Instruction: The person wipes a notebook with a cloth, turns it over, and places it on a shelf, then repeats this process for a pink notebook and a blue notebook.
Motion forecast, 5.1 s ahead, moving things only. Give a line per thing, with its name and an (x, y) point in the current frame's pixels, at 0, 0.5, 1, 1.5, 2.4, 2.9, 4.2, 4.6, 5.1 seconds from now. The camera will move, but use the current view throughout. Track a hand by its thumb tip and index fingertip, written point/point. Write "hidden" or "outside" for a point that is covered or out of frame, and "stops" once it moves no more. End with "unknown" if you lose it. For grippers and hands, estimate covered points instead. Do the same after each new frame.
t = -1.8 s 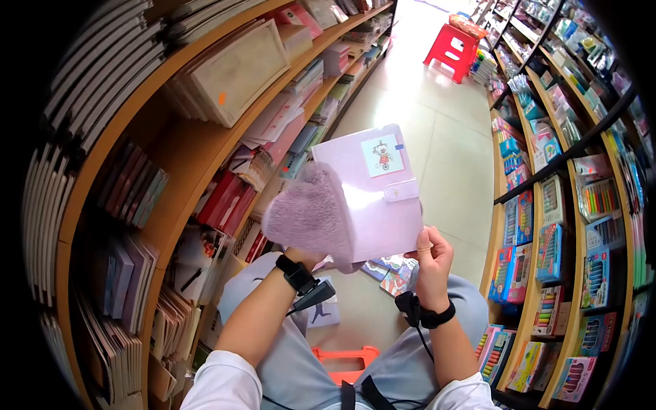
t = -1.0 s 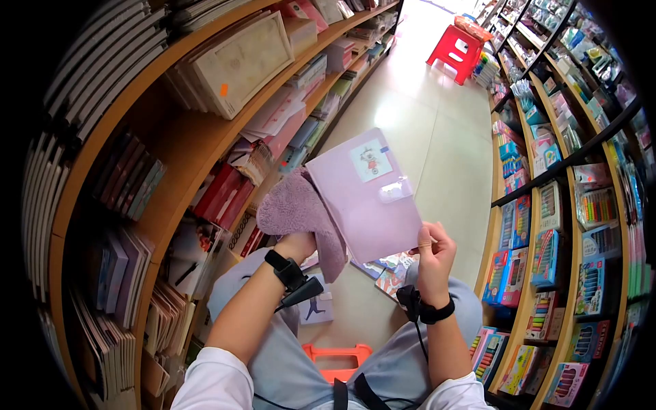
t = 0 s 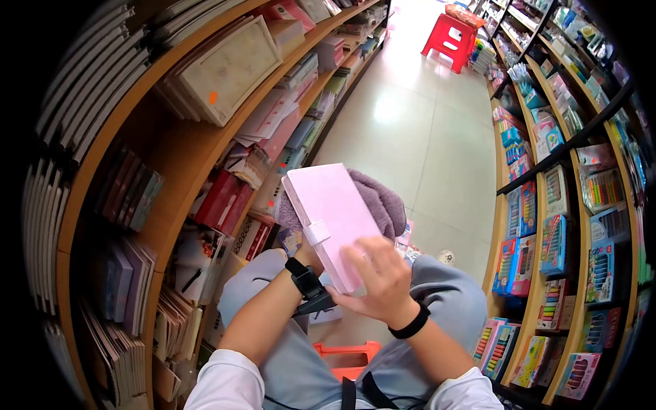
pale pink notebook with snap strap: (334, 223) (324, 215) (326, 220) (380, 194) (347, 231) (406, 193) (318, 240) (290, 235) (301, 230)
fluffy purple cloth: (375, 203) (366, 186) (280, 183) (343, 228) (305, 192) (361, 229) (349, 236) (370, 258) (357, 280)
left hand: (335, 209)/(361, 206) (329, 201)/(357, 200) (300, 198)/(320, 193) (361, 238)/(369, 220) (328, 202)/(332, 186) (380, 260)/(383, 241) (331, 216)/(362, 224) (376, 235)/(390, 240) (367, 232)/(377, 237)
right hand: (338, 284)/(349, 247) (334, 285)/(374, 214) (331, 287)/(374, 216) (365, 248)/(390, 203) (348, 294)/(358, 237) (396, 242)/(401, 211) (353, 283)/(347, 250) (390, 249)/(387, 235) (371, 244)/(377, 217)

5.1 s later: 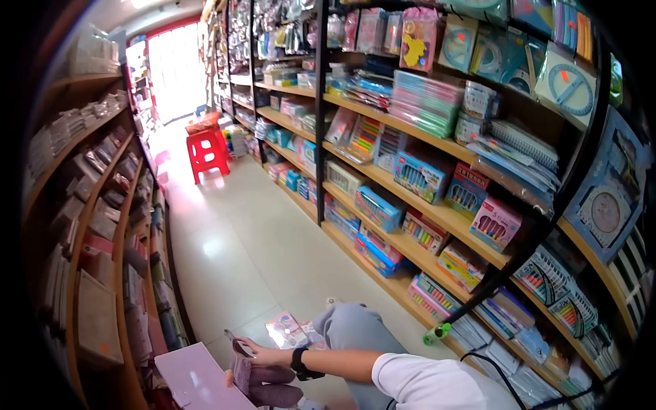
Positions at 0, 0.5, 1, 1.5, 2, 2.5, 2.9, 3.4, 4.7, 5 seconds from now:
pale pink notebook with snap strap: (199, 384) (190, 366) (182, 364) (209, 377) (243, 365) (217, 382) (240, 381) (204, 376) (209, 389) (221, 389)
fluffy purple cloth: (262, 382) (262, 378) (254, 371) (241, 356) (233, 338) (226, 375) (236, 367) (234, 377) (234, 377) (230, 364)
left hand: (223, 357)/(237, 353) (224, 337)/(237, 335) (223, 335)/(237, 334) (217, 351)/(232, 348) (212, 359)/(233, 356) (213, 369)/(220, 364) (240, 372)/(246, 362) (217, 366)/(225, 363) (207, 365)/(219, 348) (217, 358)/(228, 343)
right hand: (241, 359)/(233, 341) (248, 369)/(234, 341) (250, 367)/(245, 370) (236, 331)/(228, 342) (227, 349)/(219, 353) (241, 398)/(220, 384) (242, 374)/(228, 368) (250, 407)/(231, 392) (242, 391)/(236, 385) (238, 383)/(227, 369)

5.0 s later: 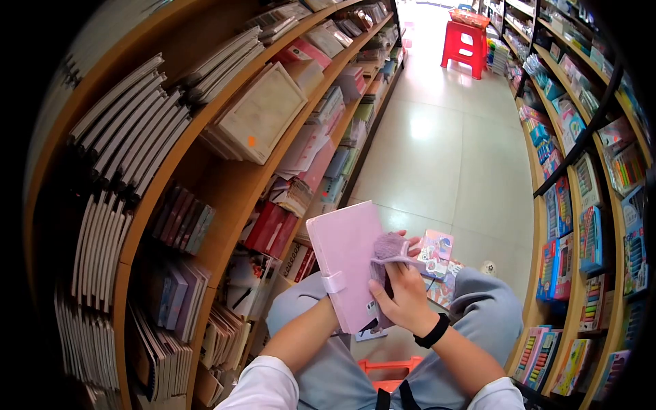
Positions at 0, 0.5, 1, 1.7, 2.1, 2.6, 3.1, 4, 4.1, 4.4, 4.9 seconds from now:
pale pink notebook with snap strap: (347, 265) (352, 247) (388, 276) (387, 273) (402, 291) (376, 228) (387, 227) (403, 286) (407, 270) (408, 262) (403, 256)
fluffy purple cloth: (391, 258) (388, 279) (418, 256) (434, 272) (435, 233) (424, 280) (420, 262) (419, 237) (431, 226) (446, 238) (445, 254)
left hand: (377, 237)/(402, 232) (359, 227)/(367, 236) (399, 256)/(415, 264) (374, 232)/(389, 250) (389, 243)/(398, 270) (350, 222)/(374, 221) (374, 233)/(376, 229) (402, 265)/(397, 243) (409, 267)/(403, 245) (398, 261)/(394, 243) (382, 246)/(385, 234)
right hand: (376, 282)/(381, 258) (381, 298)/(379, 283) (403, 276)/(401, 272) (432, 284)/(434, 251) (436, 257)/(424, 244) (433, 236)/(425, 241) (388, 269)/(390, 261) (404, 244)/(410, 241) (419, 230)/(425, 229) (450, 215)/(453, 220) (455, 215)/(446, 223)

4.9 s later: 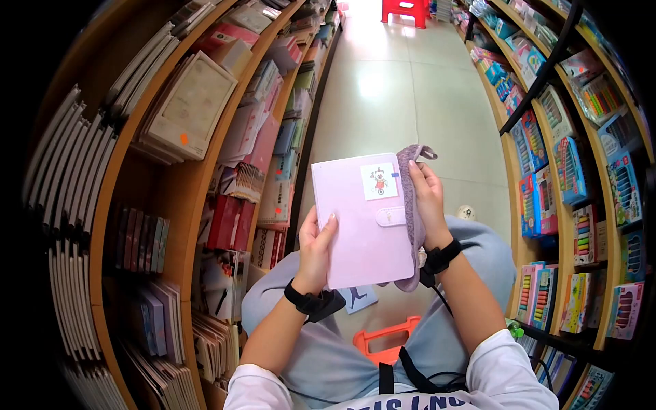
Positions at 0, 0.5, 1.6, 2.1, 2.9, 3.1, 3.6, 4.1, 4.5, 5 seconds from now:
left hand: (336, 215)/(338, 200) (342, 210)/(344, 196) (347, 212)/(346, 199) (351, 214)/(346, 199) stops

